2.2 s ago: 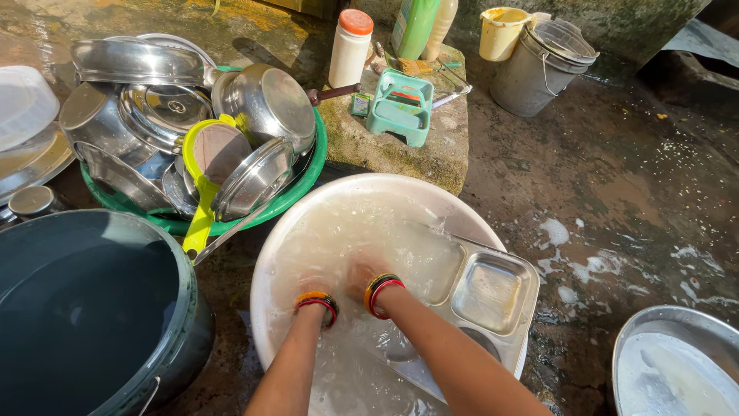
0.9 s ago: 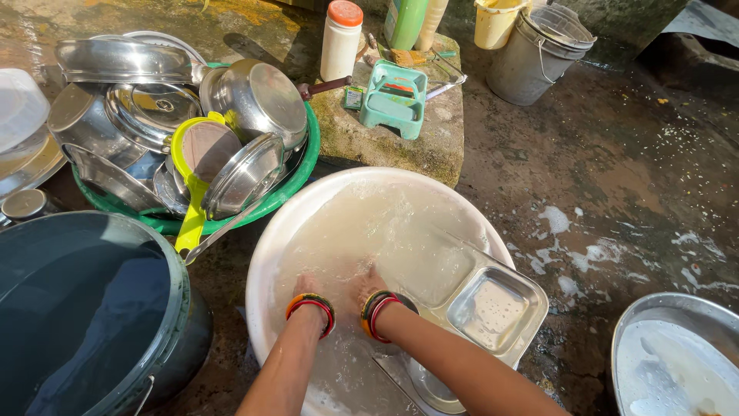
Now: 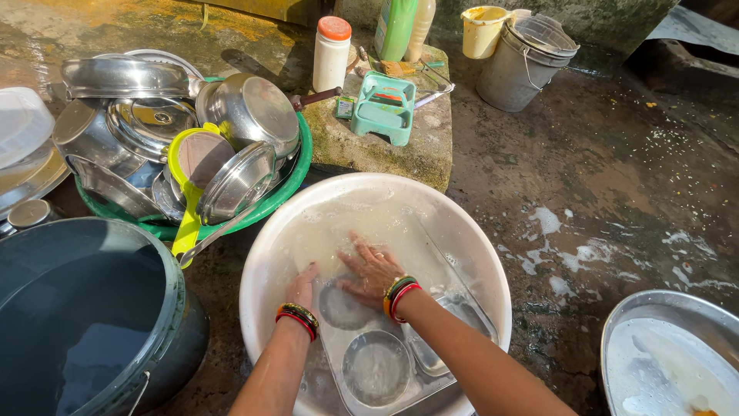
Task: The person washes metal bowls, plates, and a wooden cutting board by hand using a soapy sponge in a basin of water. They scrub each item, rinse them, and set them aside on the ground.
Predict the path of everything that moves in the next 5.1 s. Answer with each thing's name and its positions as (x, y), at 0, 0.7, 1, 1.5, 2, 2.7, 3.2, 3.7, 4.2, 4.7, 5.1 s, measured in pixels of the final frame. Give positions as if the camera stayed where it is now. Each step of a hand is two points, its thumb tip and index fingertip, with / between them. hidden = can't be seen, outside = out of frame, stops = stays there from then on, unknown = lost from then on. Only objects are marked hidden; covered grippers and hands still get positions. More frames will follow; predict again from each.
steel compartment tray: (393, 318) (380, 245) (383, 244) (379, 236) (381, 224) (372, 205) (369, 206) (364, 205) (374, 209) (382, 178) (351, 219)
left hand: (314, 266)/(314, 262) (334, 260)/(316, 252) (334, 260)/(331, 281) (310, 245)/(315, 249) (303, 252)/(312, 256) (319, 257)/(315, 263) (329, 282)/(324, 274) (316, 253)/(306, 268) (354, 263)/(306, 247) (369, 188)/(372, 193) (318, 201)/(339, 193)
right hand: (343, 284)/(347, 256) (437, 233)/(452, 236) (383, 261)/(393, 226) (367, 282)/(347, 271) (390, 290)/(349, 266) (400, 236)/(382, 238) (384, 296)/(379, 288) (393, 279)/(394, 261) (432, 225)/(438, 232) (445, 208)/(450, 184) (342, 271)/(384, 204)

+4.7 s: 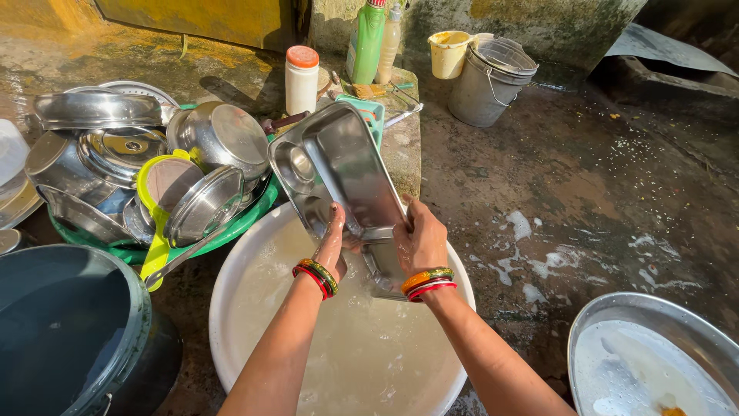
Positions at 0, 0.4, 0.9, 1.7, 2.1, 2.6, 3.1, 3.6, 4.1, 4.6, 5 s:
steel compartment tray: (344, 196) (314, 237) (307, 251) (301, 257) (318, 278) (303, 257) outside outside outside outside outside
left hand: (331, 207)/(340, 210) (283, 221)/(306, 212) (225, 244)/(244, 247) (229, 235)/(255, 255) (251, 221)/(273, 238) (163, 210)/(201, 210) outside unknown
right hand: (402, 223)/(407, 201) (301, 287)/(344, 221) (392, 265)/(399, 260) (396, 256)/(392, 259) (314, 216)/(299, 187) (336, 181)/(371, 183) (22, 241)/(68, 242) (69, 293)/(53, 300) outside (91, 285)/(78, 304) outside

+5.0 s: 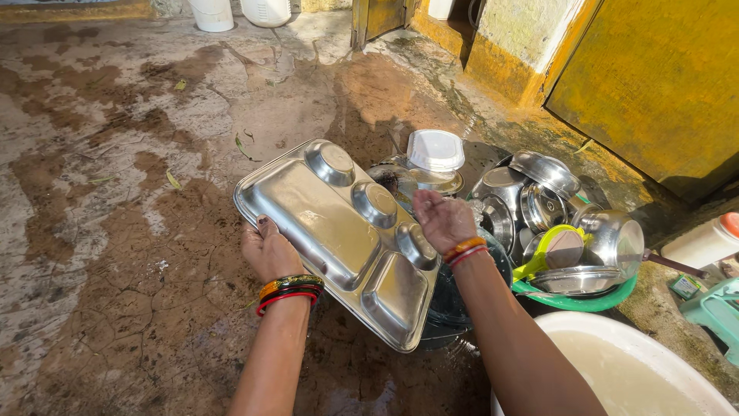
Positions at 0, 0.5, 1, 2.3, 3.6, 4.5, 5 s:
steel compartment tray: (342, 237) (341, 214) (340, 182) (340, 238) (344, 252) (348, 221) (341, 219)
left hand: (263, 217)/(271, 207) (269, 208)/(285, 207) (276, 199)/(276, 186) (265, 201)/(286, 193) (245, 204)/(283, 198) (262, 200)/(293, 185) (259, 182)/(280, 166)
right hand: (435, 204)/(429, 191) (428, 199)/(447, 204) (424, 195)/(410, 179) (454, 240)/(442, 243) (463, 244)/(452, 244) (416, 223)/(429, 209) (460, 226)/(444, 218)

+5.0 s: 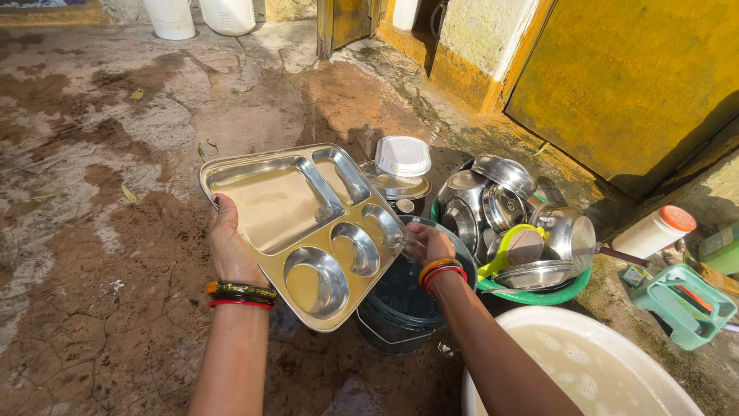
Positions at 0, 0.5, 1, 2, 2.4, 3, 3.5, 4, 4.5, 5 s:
steel compartment tray: (303, 229) (359, 228) (380, 203) (341, 186) (346, 183) (334, 176) (332, 174) (332, 174) hidden hidden
left hand: (214, 195)/(238, 177) (254, 233)/(278, 227) (236, 197)/(254, 196) (313, 194)/(306, 189) (344, 190)/(326, 187) (349, 196)/(347, 190) (387, 197)/(396, 189) (555, 313)/(563, 292) outside outside
right hand: (426, 230)/(411, 223) (493, 188)/(465, 190) (525, 169)/(461, 174) (391, 168)/(392, 167) (367, 178)/(379, 170) (358, 182)/(362, 180) (384, 188)/(384, 183) (574, 294)/(561, 284) outside outside

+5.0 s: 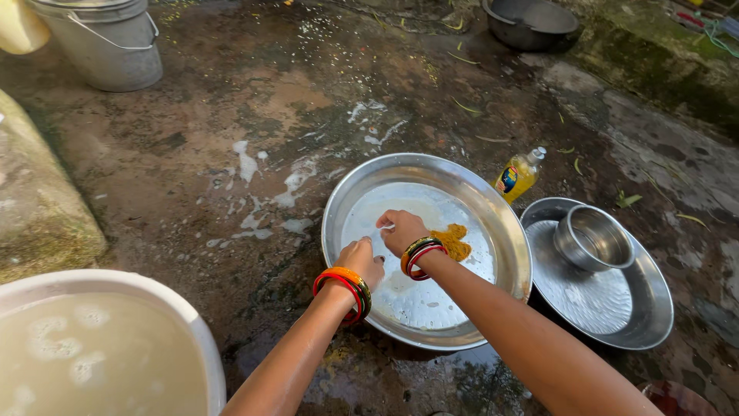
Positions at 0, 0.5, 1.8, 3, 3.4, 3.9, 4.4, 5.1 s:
round wooden cutting board: (681, 403) (681, 403) outside (644, 342) (459, 230) (354, 253) (385, 253) (393, 260)
yellow-orange scrubbing sponge: (449, 243) (424, 228) (417, 230) (417, 230) (414, 221) (410, 210) (400, 202) (391, 217)
left hand: (379, 262)/(368, 252) (408, 245)/(400, 242) (606, 367)/(600, 362) (647, 299)/(613, 298) (418, 189)/(411, 209) (312, 221)/(300, 246) (339, 241)/(339, 251) (340, 252)/(344, 257)
right hand: (387, 231)/(384, 226) (400, 248)/(419, 222) (638, 362)/(648, 357) (700, 349)/(676, 385) (499, 215)/(498, 235) (398, 245)/(395, 225) (396, 231)/(398, 215) (396, 245)/(389, 224)

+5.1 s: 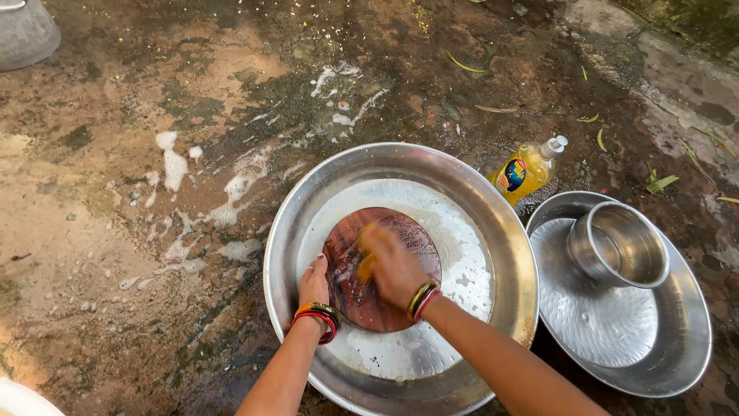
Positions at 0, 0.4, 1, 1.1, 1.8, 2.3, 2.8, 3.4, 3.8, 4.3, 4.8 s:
yellow-orange scrubbing sponge: (369, 252) (353, 238) (364, 235) (355, 276) (384, 245) (398, 228) (378, 213) (395, 251) (375, 302) (342, 257) (365, 221)
left hand: (319, 259)/(325, 259) (324, 269)/(332, 258) (321, 266)/(329, 254) (322, 264)/(327, 251) (326, 266)/(322, 248) (329, 266)/(323, 250) (327, 271)/(323, 252) (318, 267)/(316, 247) (319, 270)/(316, 249) (314, 270)/(313, 251) (313, 267)/(319, 257)
right hand: (382, 261)/(374, 235) (356, 254)/(345, 225) (364, 242)/(363, 214) (367, 274)/(353, 249) (384, 255)/(386, 224) (384, 245)/(385, 217) (370, 238)/(369, 211) (389, 266)/(386, 236) (379, 298)/(365, 271) (353, 258)/(342, 230) (358, 232)/(360, 204)

